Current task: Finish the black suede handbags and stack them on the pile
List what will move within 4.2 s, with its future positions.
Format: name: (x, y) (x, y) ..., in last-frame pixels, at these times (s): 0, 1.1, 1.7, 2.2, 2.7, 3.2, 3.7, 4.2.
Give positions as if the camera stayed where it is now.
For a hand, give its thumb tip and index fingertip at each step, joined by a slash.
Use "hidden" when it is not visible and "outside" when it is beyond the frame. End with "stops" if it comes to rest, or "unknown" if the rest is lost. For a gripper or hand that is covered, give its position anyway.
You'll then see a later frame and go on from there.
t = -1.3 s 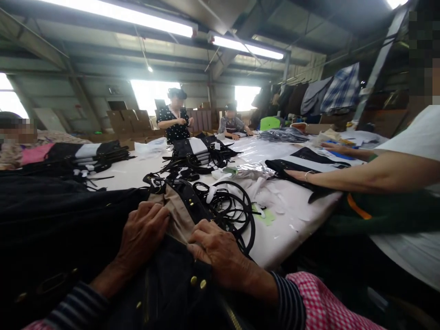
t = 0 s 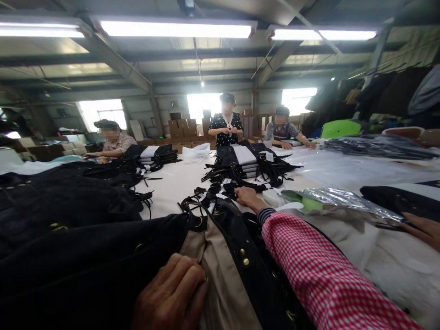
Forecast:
black suede handbag with gold zipper and beige lining: (230, 284) outside outside outside outside outside outside hidden
folded black strap with white wrapping: (230, 190) (322, 242) (310, 248) stops
left hand: (200, 278)/(204, 287) (209, 284)/(204, 282) (209, 289)/(203, 282) (208, 288)/(201, 282) unknown
right hand: (238, 197)/(238, 195) (366, 257)/(358, 252) (437, 322)/(432, 316) (418, 317)/(410, 321) outside (396, 307)/outside outside outside

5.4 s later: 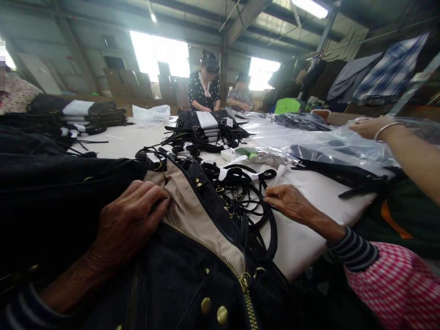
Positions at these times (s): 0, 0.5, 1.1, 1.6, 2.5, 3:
black suede handbag with gold zipper and beige lining: (192, 266) (194, 265) (191, 258) (187, 278) (190, 279) (189, 264)
folded black strap with white wrapping: (242, 174) (242, 174) (233, 172) (203, 182) (201, 182) (223, 178)
left hand: (169, 199)/(165, 206) (167, 199)/(164, 205) (161, 195)/(159, 204) (152, 196)/(149, 203) (157, 192)/(153, 201) (156, 200)/(162, 205)
right hand: (267, 199)/(272, 206) (254, 195)/(243, 196) (248, 174)/(248, 176) (195, 203)/(204, 213) (189, 205)/(195, 215) (186, 211)/(186, 210)

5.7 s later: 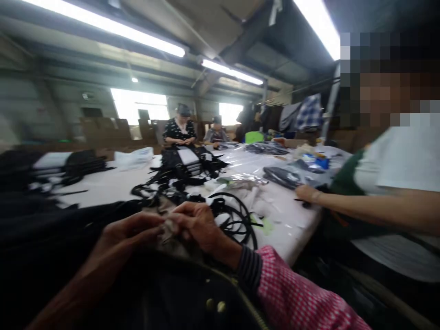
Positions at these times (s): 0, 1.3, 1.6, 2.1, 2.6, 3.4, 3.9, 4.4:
black suede handbag with gold zipper and beige lining: (186, 289) (177, 311) (173, 305) (181, 306) (192, 296) (164, 293) (187, 256) (182, 261)
folded black strap with white wrapping: (219, 214) (205, 223) (201, 220) (207, 219) (214, 224) (181, 221) hidden hidden
left hand: (163, 230)/(165, 224) (160, 228)/(156, 228) (159, 228)/(155, 230) (162, 235)/(149, 236) (160, 252)/(180, 246) (156, 218)/(143, 242) (173, 210)/(182, 214) (168, 251)/(170, 227)
right hand: (168, 216)/(170, 221) (161, 227)/(167, 234) (158, 228)/(166, 229) (155, 239)/(165, 236) (214, 202)/(209, 199) (179, 207)/(174, 219) unknown

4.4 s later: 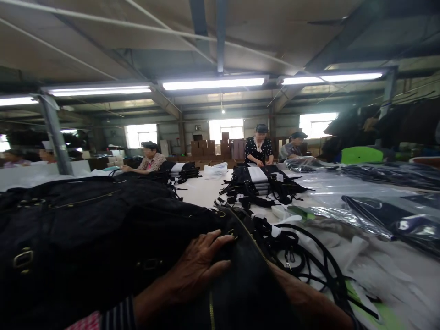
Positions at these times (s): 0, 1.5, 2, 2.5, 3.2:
black suede handbag with gold zipper and beige lining: (241, 284) (237, 265) (243, 274) (258, 314) (284, 326)
left hand: (230, 265)/(235, 242) (232, 183)/(231, 188) unknown
right hand: (259, 291)/(238, 258) (232, 194)/(232, 187) (244, 212)/(240, 213) (273, 261)/(269, 262) outside

